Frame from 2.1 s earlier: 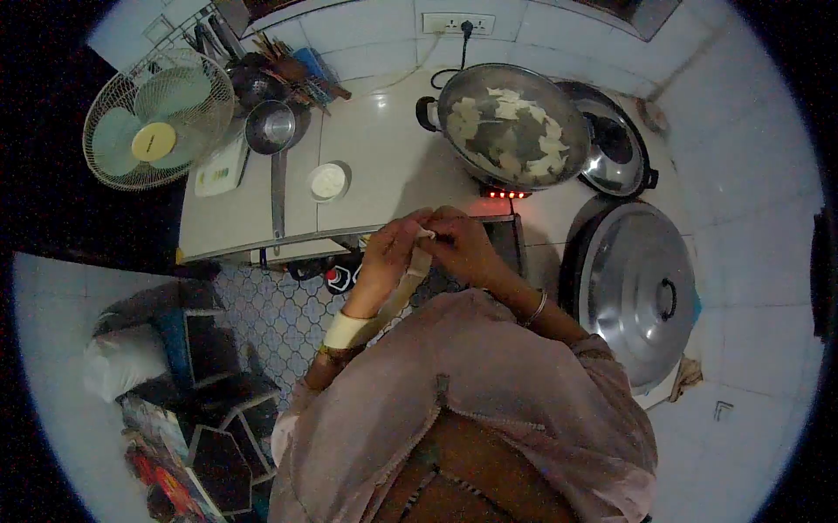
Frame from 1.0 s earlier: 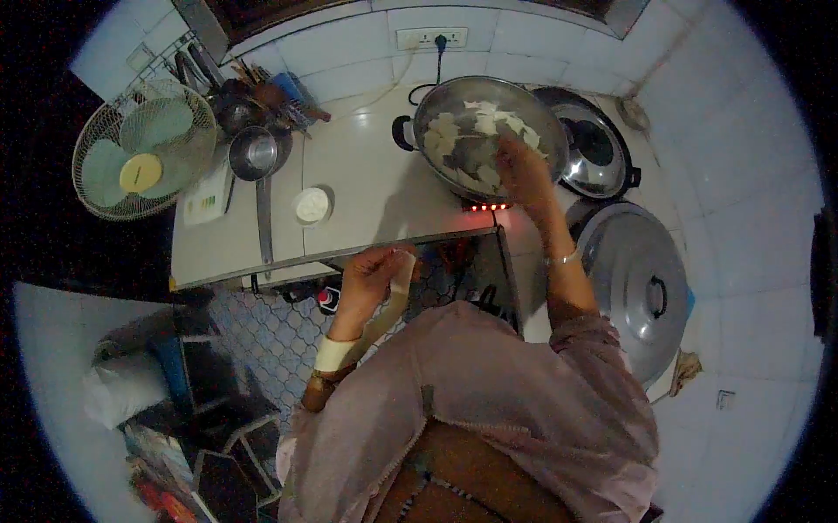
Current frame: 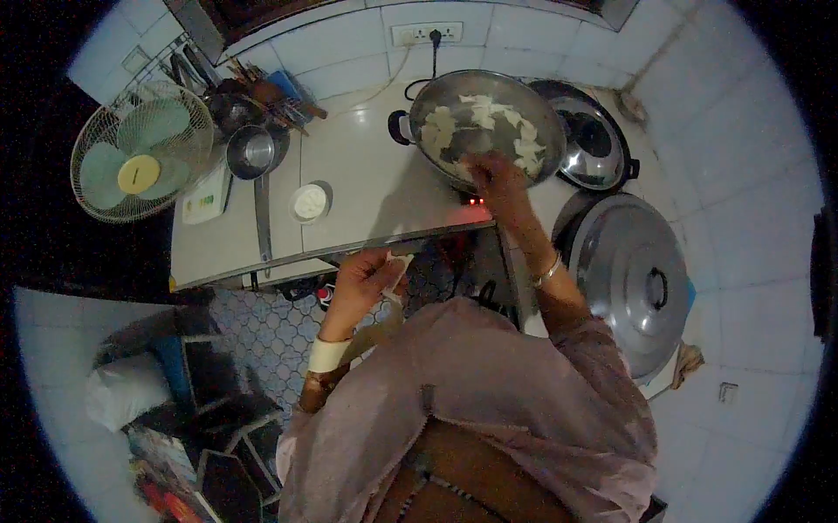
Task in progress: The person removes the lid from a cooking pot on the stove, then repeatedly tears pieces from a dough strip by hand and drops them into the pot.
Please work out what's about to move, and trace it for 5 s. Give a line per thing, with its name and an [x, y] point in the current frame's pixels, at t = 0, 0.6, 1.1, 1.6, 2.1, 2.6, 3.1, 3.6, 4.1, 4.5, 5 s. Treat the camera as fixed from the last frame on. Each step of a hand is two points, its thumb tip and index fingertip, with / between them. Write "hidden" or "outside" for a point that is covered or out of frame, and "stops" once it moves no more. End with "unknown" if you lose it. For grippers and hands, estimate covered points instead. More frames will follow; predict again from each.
long flat dough strip: [375, 331] [383, 312] [374, 313] [370, 315] [383, 310] [376, 315] [377, 321] [386, 308] [380, 317] [383, 328] [391, 312]
left hand: [403, 268]/[405, 269] [397, 237]/[399, 230] [405, 259]/[398, 258] [415, 267]/[403, 273] [391, 235]/[402, 230] [398, 244]/[402, 237] [396, 255]/[398, 256] [393, 241]/[401, 232] [410, 260]/[413, 254] [398, 256]/[403, 259] [401, 245]/[410, 233]
right hand: [475, 170]/[471, 160] [393, 264]/[387, 248] [406, 247]/[405, 238] [445, 215]/[439, 198] [454, 180]/[452, 167] [404, 246]/[399, 236] [486, 163]/[485, 154] [403, 253]/[398, 236] [411, 251]/[410, 247] [485, 153]/[483, 140] [406, 252]/[400, 233]

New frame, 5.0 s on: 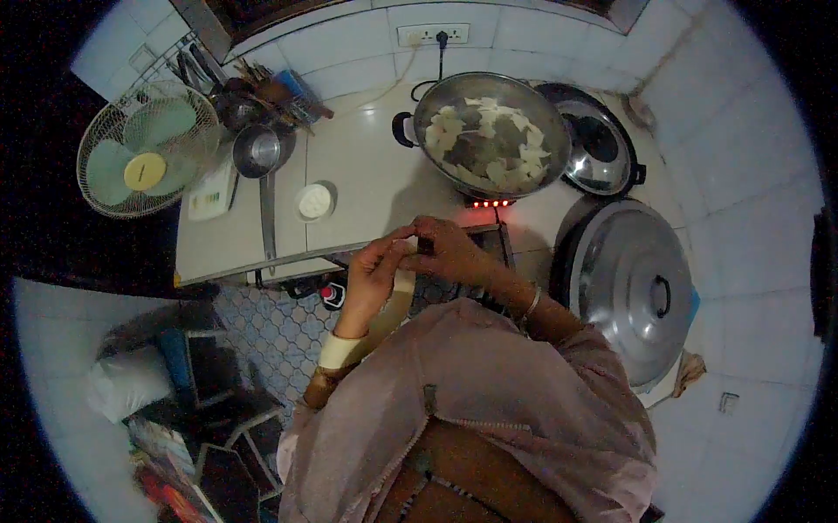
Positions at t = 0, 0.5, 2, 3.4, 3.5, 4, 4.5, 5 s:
long flat dough strip: [390, 314] [379, 321] [381, 332] [380, 280] [390, 274] [385, 260] [378, 278] [316, 309]
left hand: [402, 247]/[411, 236] [413, 269]/[414, 270] [399, 261]/[402, 265] [357, 325]/[356, 313] [331, 334]/[332, 322] [280, 319]/[279, 306] [237, 349]/[235, 344] [186, 351]/[179, 344]
right hand: [406, 255]/[401, 236] [415, 250]/[417, 239] [491, 167]/[491, 156] [481, 172]/[477, 168] [507, 156]/[500, 153] [569, 121]/[554, 119] [613, 125]/[602, 120] [553, 127]/[538, 123]

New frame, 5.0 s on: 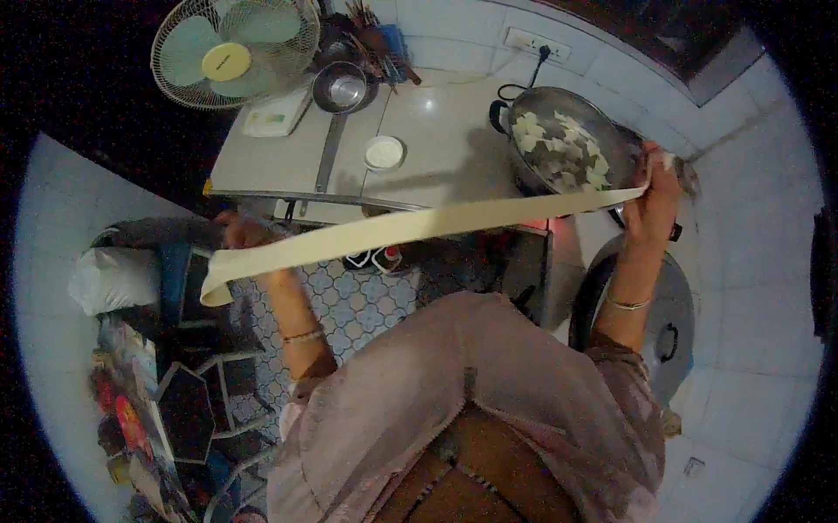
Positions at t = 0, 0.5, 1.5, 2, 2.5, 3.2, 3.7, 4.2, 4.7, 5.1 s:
long flat dough strip: [426, 224] [426, 255] [442, 284] [472, 276] [457, 271] [471, 270] [454, 273] [460, 264] [453, 261] [459, 250]
left hand: [221, 238]/[219, 226] [374, 193]/[394, 184] [477, 220]/[481, 226] [493, 196]/[501, 192] [502, 229]/[504, 234] [493, 201]/[499, 196] [486, 217]/[489, 224] [493, 189]/[502, 191] [494, 220]/[497, 222] [491, 194]/[500, 192]
right hand: [656, 152]/[644, 145] [486, 183]/[475, 181] [585, 162]/[581, 147] [494, 210]/[489, 200] [542, 180]/[539, 171] [492, 206]/[488, 192] [566, 170]/[564, 154] [484, 200]/[483, 192] [554, 172]/[554, 164] [519, 195]/[515, 181]

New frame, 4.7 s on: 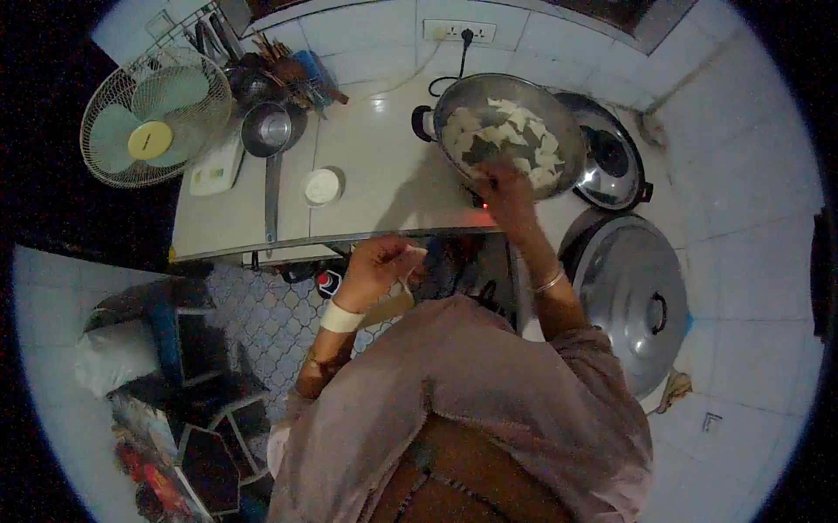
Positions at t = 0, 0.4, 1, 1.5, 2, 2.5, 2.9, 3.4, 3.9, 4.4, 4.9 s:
long flat dough strip: [385, 310] [389, 298] [368, 318] [395, 301] [369, 318] [398, 309] [402, 313] [385, 330] [382, 309] [334, 357] [360, 364]
left hand: [418, 258]/[423, 258] [408, 233]/[421, 224] [422, 266]/[427, 266] [412, 234]/[421, 222] [423, 268]/[423, 269] [417, 243]/[429, 240] [420, 245]/[428, 229] [432, 279]/[428, 284] [400, 252]/[411, 246] [373, 307]/[371, 299] [378, 303]/[386, 304]
right hand: [483, 179]/[482, 169] [446, 218]/[440, 203] [467, 202]/[465, 194] [412, 251]/[412, 233] [429, 250]/[425, 240] [483, 191]/[482, 177] [427, 249]/[427, 244] [468, 211]/[467, 204] [421, 254]/[415, 237] [375, 297]/[376, 289] [503, 184]/[495, 174]

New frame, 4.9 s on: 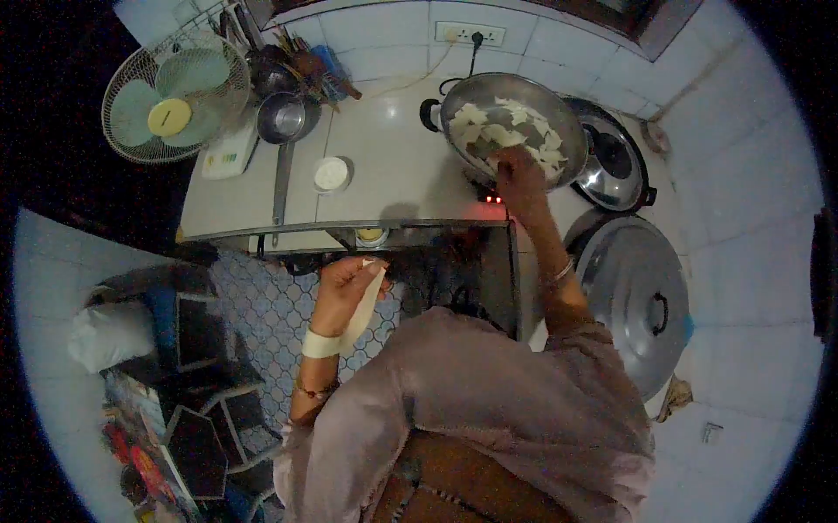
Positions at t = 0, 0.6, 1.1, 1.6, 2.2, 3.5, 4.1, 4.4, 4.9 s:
long flat dough strip: [354, 327] [426, 307] [431, 325] [413, 305] [406, 328] [382, 286] [383, 288] [399, 301] [401, 317]
left hand: [377, 265]/[384, 268] [437, 238]/[453, 238] [468, 274]/[463, 282] [432, 232]/[440, 230] [456, 266]/[449, 273] [328, 222]/[348, 212] [347, 251]/[375, 238] [407, 265]/[414, 262] [420, 268]/[423, 267]
right hand: [503, 163]/[495, 153] [435, 256]/[429, 255] [469, 222]/[465, 214] [451, 231]/[446, 225] [456, 228]/[457, 218] [389, 281]/[379, 273] [406, 246]/[404, 243] [416, 243]/[413, 239] [421, 255]/[416, 249]

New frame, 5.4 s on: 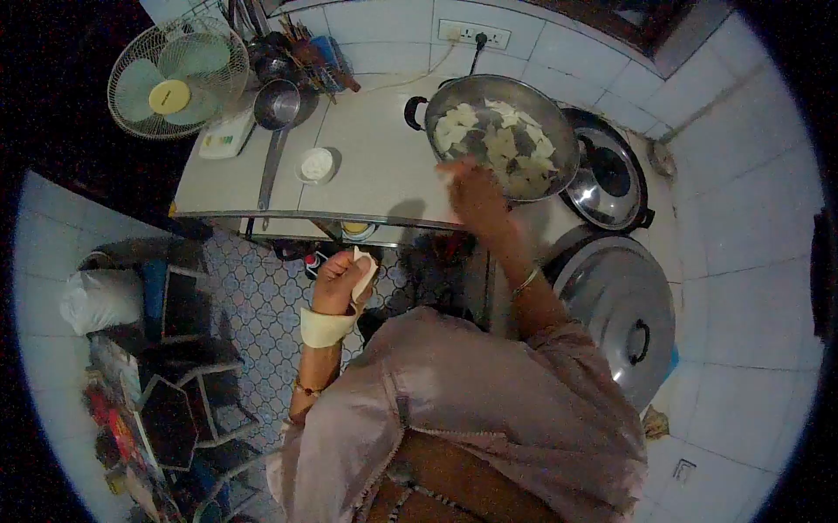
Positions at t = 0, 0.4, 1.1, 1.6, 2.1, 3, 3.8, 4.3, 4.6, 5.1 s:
long flat dough strip: [340, 322] [347, 313] [351, 322] [358, 310] [354, 319] [344, 298] [386, 257] [383, 296] [377, 280] [397, 273]
left hand: [368, 270]/[371, 273] [371, 254]/[385, 248] [394, 278]/[397, 284] [381, 250]/[393, 251] [385, 269]/[388, 268] [361, 255]/[363, 244] [383, 271]/[380, 256] [390, 288]/[390, 290] [375, 262]/[382, 274] [380, 245]/[387, 233]
right hand: [457, 187]/[449, 176] [423, 210]/[416, 197] [418, 233]/[408, 226] [408, 229]/[408, 219] [390, 260]/[386, 254] [363, 268]/[362, 269] [381, 261]/[381, 257] [402, 245]/[400, 239] [500, 164]/[498, 151] [387, 258]/[388, 254]

